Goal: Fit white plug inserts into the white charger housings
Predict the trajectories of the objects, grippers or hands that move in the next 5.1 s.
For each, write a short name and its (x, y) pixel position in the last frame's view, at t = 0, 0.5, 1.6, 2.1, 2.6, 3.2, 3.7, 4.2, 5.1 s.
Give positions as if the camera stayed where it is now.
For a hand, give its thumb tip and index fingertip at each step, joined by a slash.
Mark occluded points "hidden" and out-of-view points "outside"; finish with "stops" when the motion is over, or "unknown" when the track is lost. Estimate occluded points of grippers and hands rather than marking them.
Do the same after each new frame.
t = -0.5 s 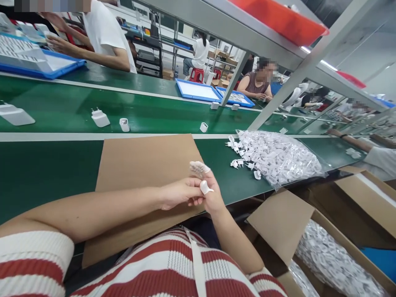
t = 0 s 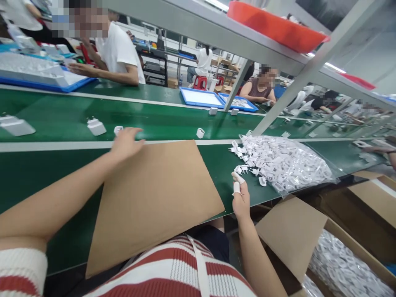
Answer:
white charger housing: (118, 130) (144, 126) (179, 148) (168, 156) (158, 163) stops
white charger housing: (200, 133) (200, 133) (186, 149) (170, 165) (185, 183) (184, 182) (190, 180) (177, 131) (153, 129)
white charger housing: hidden hidden (231, 133) (231, 133) (231, 133) (231, 133) (231, 133) (231, 133) (195, 131)
white plug insert: hidden hidden (246, 168) (220, 172) (200, 176) (187, 178) (189, 176) (175, 128) (150, 124)
left hand: (149, 143)/(143, 134) (148, 136)/(140, 131) (184, 152)/(179, 141) (173, 170)/(170, 163) (190, 187)/(184, 180) (191, 187)/(184, 185) (192, 186)/(181, 185) (182, 135)/(171, 134) (194, 132)/(196, 129)
right hand: (234, 182)/(231, 173) (228, 182)/(225, 174) (243, 174)/(242, 166) (220, 172)/(218, 164) (200, 176)/(199, 170) (196, 184)/(187, 180) (191, 181)/(189, 166) (234, 166)/(238, 160) (235, 175)/(234, 166)

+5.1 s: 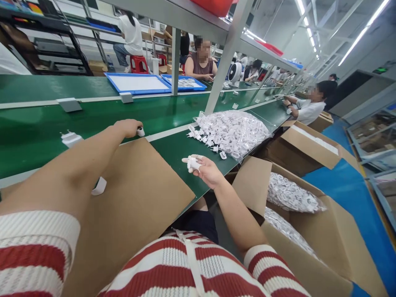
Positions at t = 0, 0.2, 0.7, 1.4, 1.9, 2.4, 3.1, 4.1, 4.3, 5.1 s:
white charger housing: (99, 186) (99, 186) (99, 186) (99, 186) (99, 186) (99, 186) (95, 190) (137, 191) (138, 188) (63, 144)
white charger housing: (141, 131) (143, 136) (142, 184) (140, 185) (142, 184) (81, 142) outside stops
white plug insert: (191, 163) (187, 169) (133, 186) (130, 184) (140, 181) (77, 138) outside outside outside hidden
white plug insert: hidden hidden hidden hidden hidden hidden (168, 168) (137, 186) (137, 184) (56, 140)
left hand: (140, 132)/(142, 128) (145, 140)/(140, 138) (151, 187)/(148, 181) (149, 187)/(146, 187) (147, 185)/(140, 189) (98, 146)/(83, 145) (101, 192)/(109, 175) (144, 193)/(143, 188) (142, 192)/(139, 192) (73, 143)/(54, 147)
right hand: (192, 167)/(191, 157) (186, 169)/(186, 162) (153, 178)/(147, 174) (156, 179)/(146, 180) (152, 180)/(145, 179) (210, 156)/(208, 152) (173, 164)/(172, 161) (144, 186)/(136, 185) (143, 186)/(135, 183) (205, 147)/(203, 142)

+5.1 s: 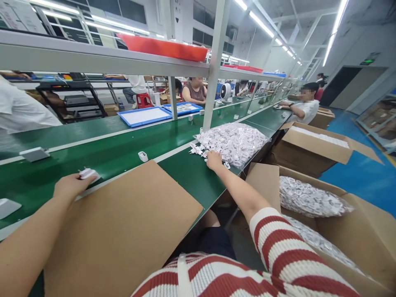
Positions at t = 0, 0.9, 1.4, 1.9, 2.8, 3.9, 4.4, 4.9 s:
white charger housing: (90, 176) (56, 196) (56, 196) (56, 196) (56, 196) hidden hidden hidden
white charger housing: (143, 156) (140, 171) (128, 215) (134, 212) (129, 215) (142, 209) (148, 206) (154, 205)
white plug insert: (85, 172) (49, 193) (49, 193) (49, 193) (49, 193) hidden hidden hidden
white plug insert: hidden hidden (190, 165) (144, 199) (131, 211) (139, 203) (142, 200) (148, 196)
left hand: (97, 174)/(82, 179) (149, 171)/(144, 168) (149, 209)/(145, 204) (156, 205)/(153, 192) (156, 206)/(155, 194) unknown
right hand: (207, 160)/(206, 156) (206, 167)/(200, 162) (195, 165)/(191, 162) (159, 192)/(160, 185) (155, 199)/(148, 201) (163, 201)/(156, 192) (149, 221)/(143, 198) (153, 218)/(147, 202)

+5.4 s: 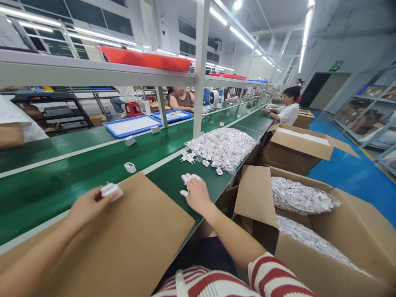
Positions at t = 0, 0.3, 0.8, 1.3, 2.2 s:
white charger housing: (112, 192) (95, 193) (64, 195) stops
white charger housing: (130, 167) (130, 167) (118, 177) (132, 209) (138, 227)
white plug insert: (108, 188) (90, 190) (57, 192) stops
white plug insert: (192, 188) (192, 187) (192, 187) (179, 200) (145, 219)
right hand: (183, 191)/(181, 178) (193, 190)/(191, 186) (189, 190)/(190, 182) (175, 204)/(174, 192) (153, 218)/(146, 220)

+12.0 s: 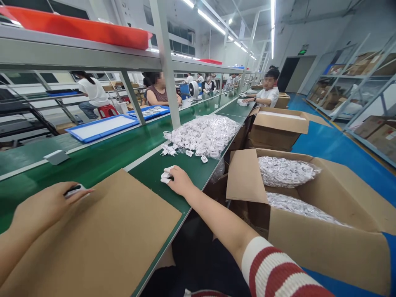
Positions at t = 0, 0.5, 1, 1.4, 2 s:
white charger housing: (75, 191) (115, 227) (110, 233) (106, 233) (114, 223)
white plug insert: (166, 177) (167, 183) (127, 213) (127, 216) (124, 213)
left hand: (88, 183)/(77, 190) (134, 220)/(130, 212) (132, 224)/(132, 210) (131, 226)/(132, 210) (128, 222)/(123, 230)
right hand: (164, 180)/(163, 173) (162, 182)/(165, 181) (120, 218)/(125, 208) (130, 216)/(120, 216) (130, 215)/(118, 216)

